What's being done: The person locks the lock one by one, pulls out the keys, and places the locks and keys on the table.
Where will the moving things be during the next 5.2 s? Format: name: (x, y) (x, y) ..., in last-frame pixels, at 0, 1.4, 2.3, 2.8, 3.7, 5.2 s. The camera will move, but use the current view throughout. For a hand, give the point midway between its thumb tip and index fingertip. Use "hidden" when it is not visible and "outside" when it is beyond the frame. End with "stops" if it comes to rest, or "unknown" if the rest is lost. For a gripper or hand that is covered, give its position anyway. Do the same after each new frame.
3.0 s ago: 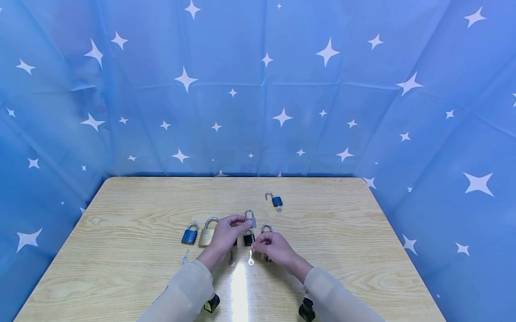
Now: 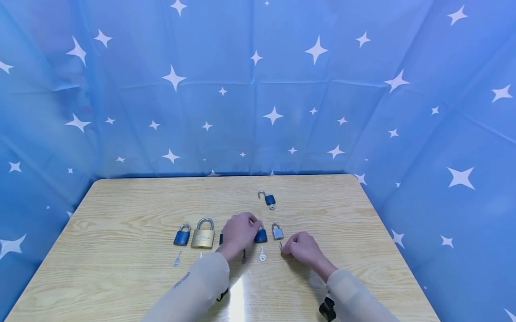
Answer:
small blue padlock: (269, 199) (269, 199) (269, 199) (268, 199) (266, 199) (250, 219)
small silver key: (272, 207) (272, 207) (272, 207) hidden hidden (251, 232)
left hand: (266, 224) (249, 231) (243, 230) (243, 228) (243, 227) (249, 206)
right hand: (291, 251) (293, 253) (290, 214) (280, 202) (274, 204) (256, 222)

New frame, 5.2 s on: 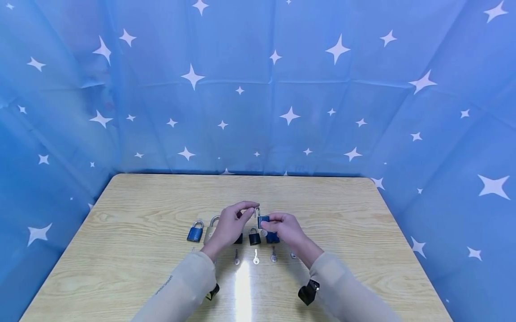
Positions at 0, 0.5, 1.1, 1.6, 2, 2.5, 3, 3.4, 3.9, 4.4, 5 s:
left hand: (263, 207) (267, 211) (268, 213) (270, 214) (271, 217) (264, 212) (261, 233) (268, 235) stops

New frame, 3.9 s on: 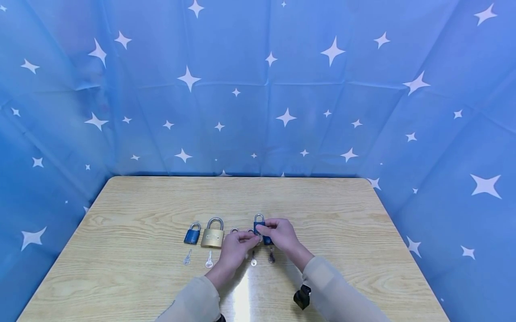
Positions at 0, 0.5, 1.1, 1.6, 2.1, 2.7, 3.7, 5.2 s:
small blue padlock: (259, 225) (258, 226) (258, 227) (257, 228) (258, 226) (262, 218) (271, 220) (302, 231)
small silver key: (260, 237) (259, 238) (258, 239) (259, 240) (259, 238) (261, 239) (269, 246) (298, 250)
left hand: (265, 238) (265, 239) (265, 241) (265, 242) (266, 239) (268, 240) (276, 249) (305, 255)
right hand: (264, 226) (263, 226) (263, 227) (262, 229) (264, 226) (268, 217) (277, 219) (310, 232)

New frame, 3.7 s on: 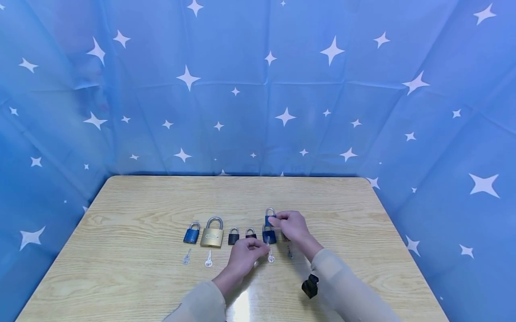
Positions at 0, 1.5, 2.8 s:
small blue padlock: (270, 219) (301, 230) (303, 230)
small silver key: (268, 245) (297, 249) (307, 251)
left hand: (276, 249) (304, 255) (315, 257)
right hand: (277, 218) (310, 232) (320, 226)

